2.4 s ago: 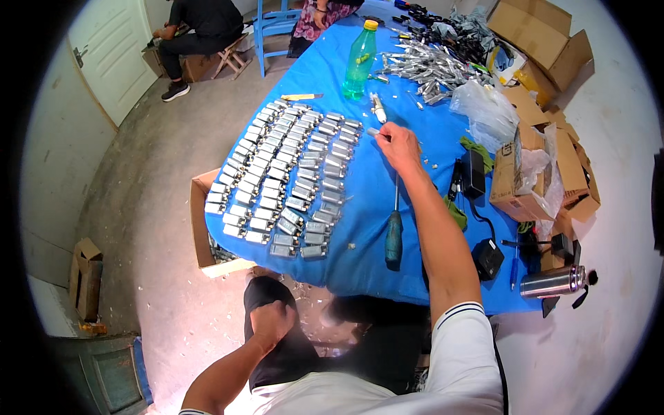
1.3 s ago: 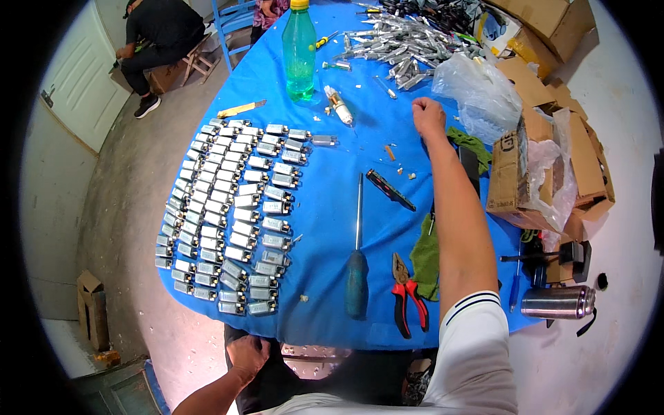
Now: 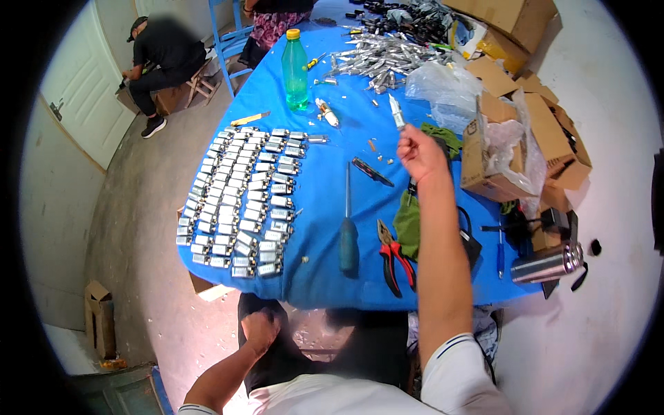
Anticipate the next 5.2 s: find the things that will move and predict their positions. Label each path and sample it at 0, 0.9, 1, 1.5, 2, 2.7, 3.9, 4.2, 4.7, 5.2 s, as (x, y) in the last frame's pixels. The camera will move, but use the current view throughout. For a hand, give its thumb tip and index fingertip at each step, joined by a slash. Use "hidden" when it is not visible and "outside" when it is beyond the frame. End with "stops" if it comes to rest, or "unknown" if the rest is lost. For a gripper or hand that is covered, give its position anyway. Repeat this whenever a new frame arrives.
slim grey-white motor assembly: (397, 116) (323, 369) (328, 370) (342, 363) (322, 316) (316, 292) (313, 289) stops
teal-handled screwdriver: (349, 221) (349, 221) (349, 221) (349, 221) (349, 221) (369, 260) (370, 345) (368, 345) stops
left hand: (276, 314)/(269, 320) (287, 344)/(305, 365) (296, 353)/(309, 375) (324, 365)/(329, 381) (314, 325)/(322, 343) (308, 297)/(310, 316) (300, 285)/(309, 308) stops
right hand: (407, 126)/(404, 129) (352, 371)/(347, 368) (357, 368)/(352, 365) (367, 358)/(364, 357) (382, 289)/(384, 279) (384, 284)/(373, 281) (384, 367)/(385, 349) (386, 366)/(383, 348) (380, 372)/(380, 351) (378, 373)/(379, 351)

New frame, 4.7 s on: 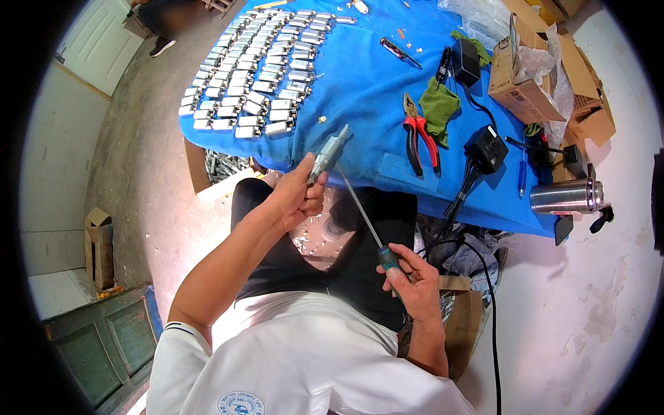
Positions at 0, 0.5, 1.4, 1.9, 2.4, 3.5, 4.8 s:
slim grey-white motor assembly: (324, 159) (324, 158) (328, 162) (330, 164) (345, 209) (355, 215) (340, 159)
teal-handled screwdriver: (377, 238) (376, 237) (381, 229) (392, 204) (360, 158) (330, 175) (361, 99)
right hand: (390, 271)/(392, 246) (387, 273)/(390, 247) (391, 259)/(395, 237) (378, 246)/(385, 234) (349, 204)/(348, 189) (356, 213)/(351, 197) (365, 133)/(368, 123)

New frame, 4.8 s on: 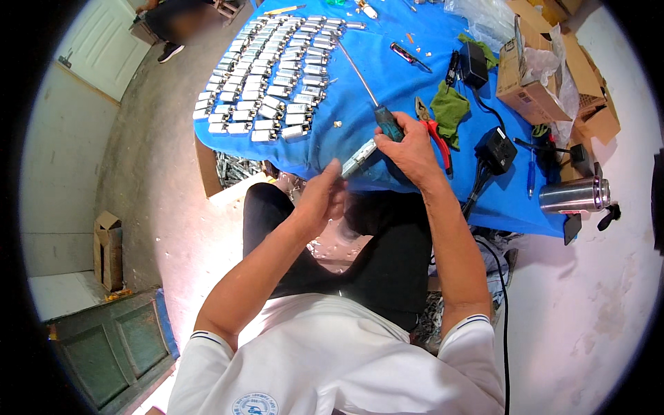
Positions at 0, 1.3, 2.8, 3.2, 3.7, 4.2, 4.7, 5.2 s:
teal-handled screwdriver: (375, 103) (421, 225) (419, 216) (420, 210) (425, 219) (420, 215) stops
right hand: (379, 136)/(382, 126) (434, 254)/(437, 228) (432, 240)/(432, 217) (437, 235)/(436, 212) (445, 242)/(442, 222) (442, 238)/(439, 218) (434, 236)/(431, 216) (437, 241)/(432, 218)

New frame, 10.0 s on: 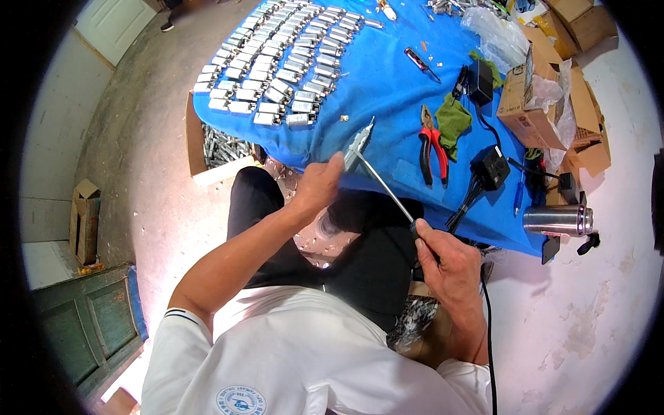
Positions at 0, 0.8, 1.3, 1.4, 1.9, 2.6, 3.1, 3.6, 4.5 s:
left hand: (339, 155)/(338, 188) (336, 151)/(329, 184) (335, 153)/(332, 187) (334, 152)/(329, 186) (335, 149)/(327, 181) (335, 148)/(320, 177) stops
right hand: (422, 242)/(423, 224) (420, 235)/(421, 216) (418, 233)/(419, 214) (419, 234)/(419, 214) (416, 234)/(417, 216) (420, 227)/(412, 216) (420, 235)/(420, 216) (421, 232)/(420, 212) (419, 229)/(417, 210)

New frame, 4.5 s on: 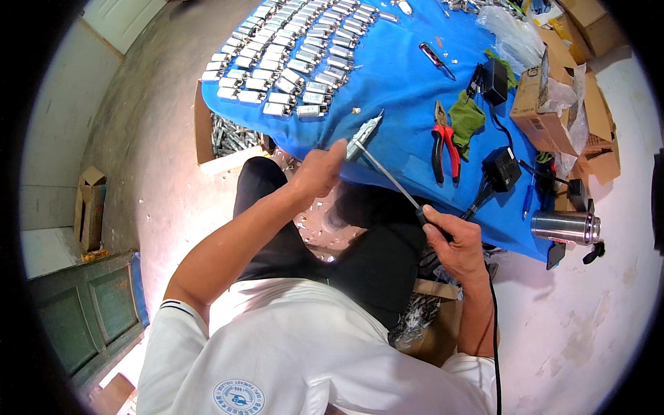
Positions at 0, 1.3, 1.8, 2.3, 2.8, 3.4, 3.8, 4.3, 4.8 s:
slim grey-white motor assembly: (356, 142) (355, 146) (356, 143) (354, 146) (353, 147) (355, 143) (368, 154) (367, 172) (361, 212)
teal-handled screwdriver: (414, 203) (410, 209) (411, 210) (407, 213) (408, 213) (407, 212) (410, 151) (407, 140) (370, 171)
left hand: (343, 140)/(326, 169) (341, 141)/(323, 165) (341, 137)/(323, 163) (340, 138)/(319, 167) (340, 140)/(321, 168) (340, 137)/(323, 164) (352, 150)/(342, 180) (338, 163)/(344, 207) (344, 177)/(340, 201)
right hand: (428, 228)/(427, 208) (426, 230)/(421, 216) (422, 233)/(423, 212) (419, 240)/(420, 217) (421, 237)/(417, 217) (415, 242)/(421, 221) (386, 181)/(399, 180) (381, 179)/(382, 168) (386, 215)/(379, 197)

